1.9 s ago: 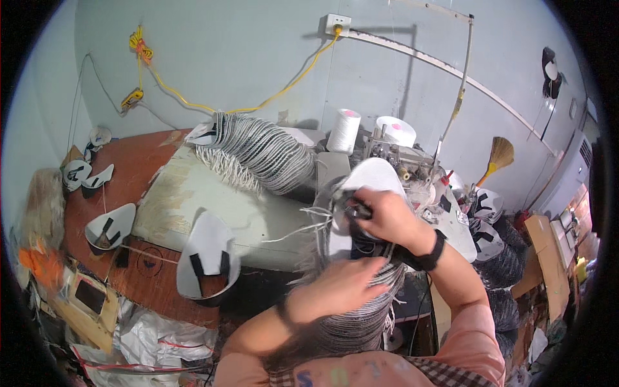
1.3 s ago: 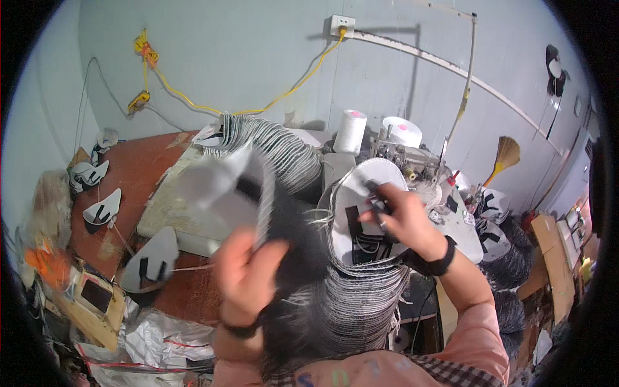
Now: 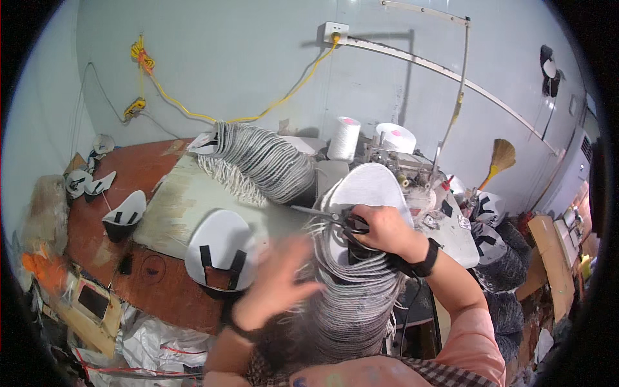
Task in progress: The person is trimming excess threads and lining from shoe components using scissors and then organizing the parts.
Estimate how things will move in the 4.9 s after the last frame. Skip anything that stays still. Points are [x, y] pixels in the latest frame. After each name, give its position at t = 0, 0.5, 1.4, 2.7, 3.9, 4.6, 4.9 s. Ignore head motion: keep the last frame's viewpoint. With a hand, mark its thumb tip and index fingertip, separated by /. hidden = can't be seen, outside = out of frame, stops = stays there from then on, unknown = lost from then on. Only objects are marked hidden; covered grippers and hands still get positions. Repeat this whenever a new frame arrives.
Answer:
black-handled scissors: [339, 219] [328, 227] [341, 211] [317, 223] [411, 160] [312, 206] [402, 158]
tall stack of shoe uppers: [356, 281] [351, 288] [350, 284] [356, 289] [349, 291] stops
black and white shoe upper: [222, 253] [202, 271] hidden hidden hidden hidden hidden
black and white shoe upper: [124, 215] [124, 215] [205, 274] hidden hidden hidden hidden
black and white shoe upper: [100, 184] [100, 184] [100, 184] [198, 249] hidden hidden hidden
black and white shoe upper: hidden hidden [91, 198] [91, 198] [305, 167] hidden hidden
black and white shoe upper: hidden hidden hidden [96, 203] [96, 203] [197, 267] [304, 165]
left hand: [322, 286]/[308, 248] [207, 307]/[196, 303] [219, 304]/[213, 308] [230, 312]/[221, 302] [364, 191]/[353, 195] [222, 322]/[213, 291] [359, 218]/[355, 217]
right hand: [352, 233]/[358, 218] [332, 252]/[335, 219] [355, 228]/[361, 207] [334, 239]/[340, 202] [384, 180]/[395, 166] [337, 226]/[348, 201] [372, 180]/[383, 161]

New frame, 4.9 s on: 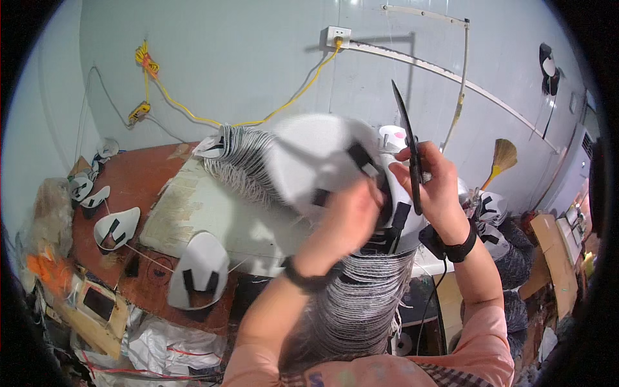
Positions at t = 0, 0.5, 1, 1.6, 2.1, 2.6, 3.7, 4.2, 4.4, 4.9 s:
black-handled scissors: [414, 160] [319, 203] [341, 202] [365, 202] [375, 179] [362, 201] [364, 197] [418, 143] [375, 188] [330, 211]
tall stack of shoe uppers: [363, 285] [377, 282] [420, 274] [365, 275] [373, 274] [377, 282] [370, 278] stops
black and white shoe upper: [199, 273] [248, 212] [292, 161] hidden hidden hidden hidden hidden hidden hidden
black and white shoe upper: [116, 228] hidden hidden [214, 243] [282, 195] [387, 188] hidden hidden hidden hidden
black and white shoe upper: [95, 197] [95, 197] [95, 197] [95, 197] [95, 197] [95, 197] [389, 189] hidden hidden hidden
black and white shoe upper: hidden hidden hidden [99, 202] [99, 202] [99, 202] [234, 247] [308, 149] [381, 195] hidden
black and white shoe upper: hidden hidden hidden hidden [124, 169] [124, 169] [124, 169] [124, 169] [124, 169] [214, 248]
left hand: [374, 215]/[370, 214] [221, 303]/[211, 286] [273, 183]/[271, 169] [223, 276]/[216, 271] [297, 220]/[292, 203] [367, 283]/[363, 242] [269, 293]/[257, 280] [369, 196]/[364, 189] [401, 273]/[397, 249] [243, 309]/[233, 285]
right hand: [387, 180]/[397, 162] [341, 230]/[348, 196] [377, 175]/[389, 158] [377, 225]/[384, 195] [370, 194]/[378, 174] [370, 211]/[374, 198] [373, 220]/[376, 195] [390, 164]/[402, 150] [380, 198]/[383, 182] [345, 223]/[350, 189]

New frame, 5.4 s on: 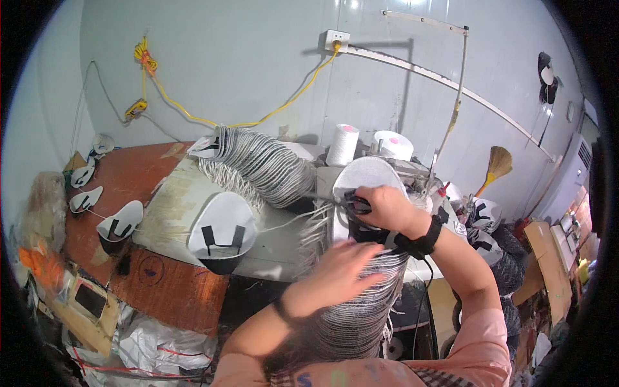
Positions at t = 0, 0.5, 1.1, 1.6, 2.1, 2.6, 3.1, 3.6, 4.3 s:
black-handled scissors: [346, 202] [327, 201] [362, 192] [380, 158] [364, 187] [399, 145] [346, 195] [409, 144] [387, 196]
tall stack of shoe uppers: [358, 290] [358, 281] [360, 279] [355, 283] [362, 274] [359, 284] [354, 275] [361, 283] [364, 273]
black and white shoe upper: [222, 232] [225, 220] [376, 194] hidden hidden hidden hidden hidden hidden
black and white shoe upper: [120, 224] [120, 224] [244, 242] [300, 161] [376, 191] hidden hidden hidden hidden
black and white shoe upper: [85, 200] [85, 200] [85, 200] [85, 200] [226, 252] [308, 154] [374, 190] hidden hidden
black and white shoe upper: [82, 175] [82, 175] [82, 175] [82, 175] [82, 175] [82, 175] [231, 277] [328, 159] [391, 187]
black and white shoe upper: hidden hidden [107, 172] [107, 172] [107, 172] [107, 172] [107, 172] [107, 172] [217, 284]
left hand: [375, 275]/[371, 249] [256, 274]/[253, 260] [272, 278]/[260, 261] [328, 197]/[328, 189] [246, 298]/[235, 282] [359, 218]/[351, 203] [250, 320]/[240, 306] [346, 212]/[349, 183] [223, 307]/[218, 305]
right hand: [360, 210]/[364, 193] [336, 221]/[348, 195] [369, 212]/[373, 195] [371, 179]/[379, 163] [370, 215]/[374, 189] [381, 167]/[391, 155] [362, 216]/[364, 188] [392, 166]/[401, 151] [377, 222]/[389, 192]

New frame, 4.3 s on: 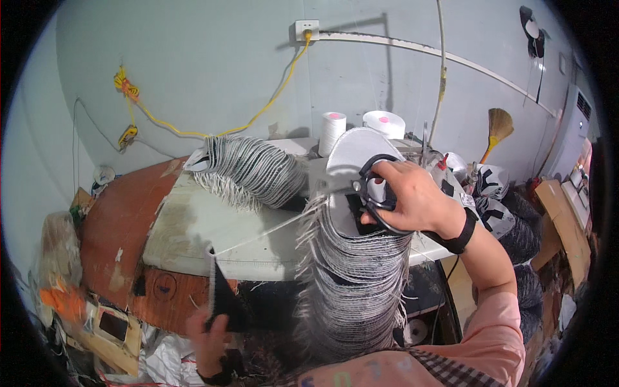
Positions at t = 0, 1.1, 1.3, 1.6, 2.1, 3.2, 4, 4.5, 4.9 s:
black-handled scissors: [362, 188] [440, 212] [439, 206] [450, 219] stops
tall stack of shoe uppers: [356, 271] [368, 259] [366, 256] [356, 254] [384, 271] [375, 297] [320, 301] [234, 230] [237, 230]
black and white shoe upper: [222, 295] [356, 173] hidden hidden hidden hidden hidden hidden hidden
left hand: [229, 318]/[224, 315] [363, 224]/[351, 224] [365, 223]/[356, 222] [345, 220]/[342, 225] [359, 253]/[367, 237] [363, 238]/[361, 237] [215, 286]/[234, 276] [208, 210]/[204, 210] [192, 189]/[193, 199]
right hand: [366, 213]/[375, 178] [442, 220]/[444, 221] [433, 221]/[435, 219] [449, 255]/[454, 249] [386, 349]/[383, 347] [413, 276]/[389, 284] [407, 288]/[383, 285] [325, 223]/[308, 227] [328, 224]/[310, 227]

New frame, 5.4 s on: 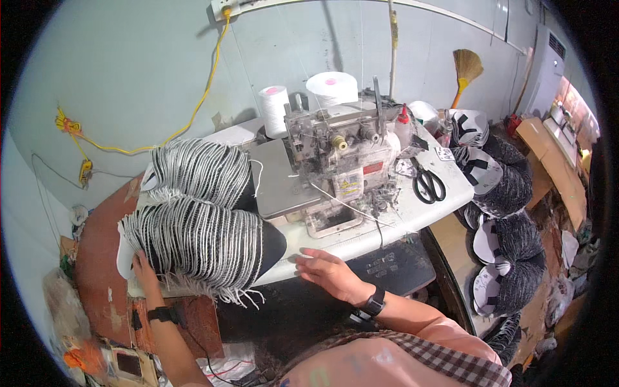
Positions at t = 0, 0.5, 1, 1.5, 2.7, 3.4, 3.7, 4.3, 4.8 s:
tall stack of shoe uppers: [198, 244] [211, 241] [216, 267] [232, 288] outside [229, 382] outside stops
shorter stack of shoe uppers: [200, 174] [200, 174] [200, 174] [200, 174] [200, 174] [200, 174] [200, 174] [205, 179] [210, 196]
left hand: [144, 249]/[137, 248] [133, 198]/[125, 214] [152, 256]/[154, 253] [177, 295]/[176, 288] outside outside outside [145, 151]/[137, 163] [160, 183]/[166, 188]
right hand: [310, 260]/[304, 251] [288, 241]/[279, 248] [285, 228]/[267, 238] [314, 235]/[290, 256] outside [225, 386]/[206, 380] [225, 252]/[227, 234] [252, 222]/[261, 215] [255, 224]/[253, 226]

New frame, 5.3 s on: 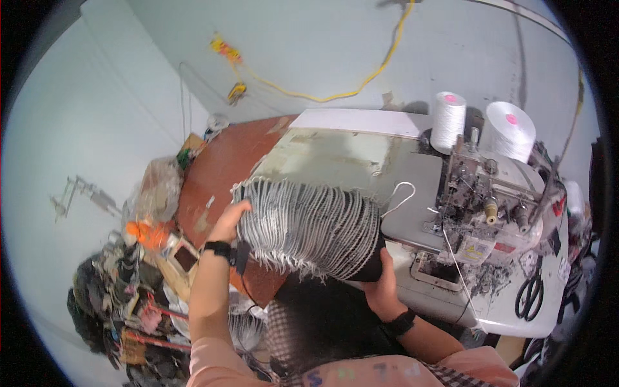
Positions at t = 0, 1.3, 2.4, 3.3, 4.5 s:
shorter stack of shoe uppers: [308, 230] [117, 305] [215, 356] [186, 357] [177, 353]
red tying string: hidden hidden [191, 349] [171, 328] [168, 348]
left hand: [248, 204]/[254, 204] [159, 342]/[154, 327] [242, 364]/[240, 357] [163, 364]/[168, 363] [135, 368]/[143, 369]
right hand: [383, 249]/[365, 244] [80, 258]/[86, 247] [195, 352]/[187, 342] [178, 335]/[174, 334] [176, 349]/[178, 348]

